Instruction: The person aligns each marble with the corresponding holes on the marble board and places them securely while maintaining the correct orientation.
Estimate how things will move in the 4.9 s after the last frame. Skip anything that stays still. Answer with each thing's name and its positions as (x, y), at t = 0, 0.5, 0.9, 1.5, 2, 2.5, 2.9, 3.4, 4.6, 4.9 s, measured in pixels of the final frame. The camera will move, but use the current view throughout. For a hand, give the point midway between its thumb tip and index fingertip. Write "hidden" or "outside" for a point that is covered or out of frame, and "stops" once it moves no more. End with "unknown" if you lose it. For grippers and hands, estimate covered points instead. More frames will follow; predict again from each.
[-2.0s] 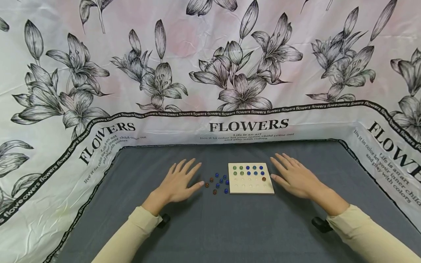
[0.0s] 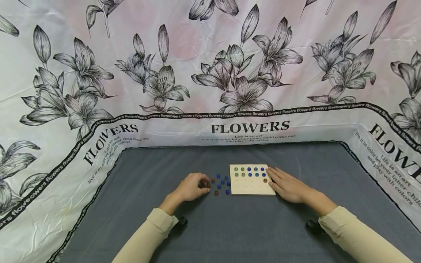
amber-red glass marble: (209, 186) (209, 186) (209, 186) (214, 181) (224, 179) (238, 178) (245, 180) (251, 181) (264, 186) (266, 186)
left hand: (214, 186) (214, 187) (214, 186) (218, 181) (228, 180) (242, 179) (249, 181) (254, 181) (268, 186) (269, 185)

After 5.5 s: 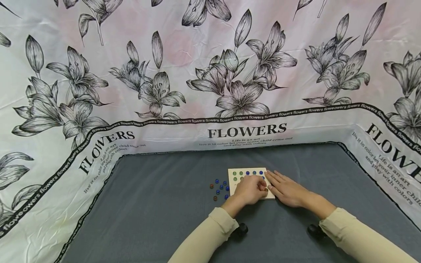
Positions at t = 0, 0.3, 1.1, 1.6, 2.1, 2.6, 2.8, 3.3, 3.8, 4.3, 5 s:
amber-red glass marble: (215, 198) (215, 198) (215, 198) (215, 198) (215, 198) (215, 199) (215, 198) (215, 196) (221, 192) (229, 189) (242, 186)
left hand: (269, 189) (265, 188) (230, 185) (219, 191) (220, 198) (220, 198) (220, 198) (218, 195) (225, 192) (234, 189) (246, 188)

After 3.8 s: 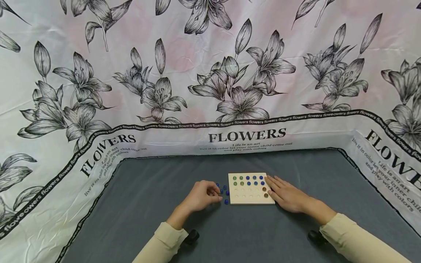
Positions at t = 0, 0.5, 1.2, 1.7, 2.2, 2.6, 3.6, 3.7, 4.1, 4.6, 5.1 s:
amber-red glass marble: (220, 196) (229, 193) (242, 190) (250, 190) (255, 189) stops
left hand: (224, 196) (234, 193) (246, 192) (253, 191) (258, 189) (259, 188) (259, 185) (257, 184) (244, 180) (223, 177) (217, 182)

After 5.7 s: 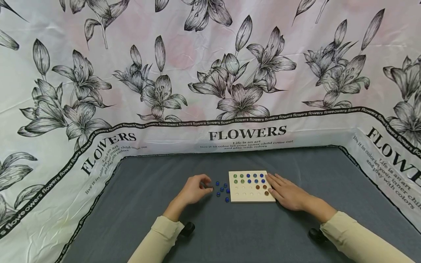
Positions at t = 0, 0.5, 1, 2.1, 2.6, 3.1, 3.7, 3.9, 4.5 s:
amber-red glass marble: (212, 189) (212, 189) (212, 189) (213, 188) (212, 188) (212, 188) (219, 187) (223, 188) (231, 188)
left hand: (215, 185) (215, 187) (216, 188) (217, 188) (216, 188) (215, 187) (223, 187) (226, 188) (235, 189)

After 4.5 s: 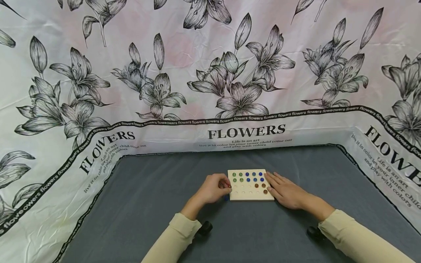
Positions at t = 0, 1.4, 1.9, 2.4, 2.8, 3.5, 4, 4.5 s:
amber-red glass marble: (230, 187) (256, 190) stops
left hand: (234, 187) (259, 190) (260, 192) (261, 191) (256, 188) (228, 183) (224, 186) (223, 189)

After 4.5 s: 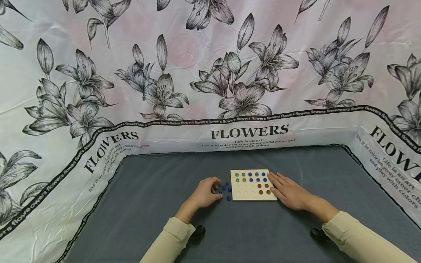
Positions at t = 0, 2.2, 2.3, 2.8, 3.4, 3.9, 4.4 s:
blue glass marble: (220, 192) (228, 188) (230, 186) (242, 184) (250, 185) stops
left hand: (225, 189) (232, 187) (235, 187) (246, 185) (254, 185) stops

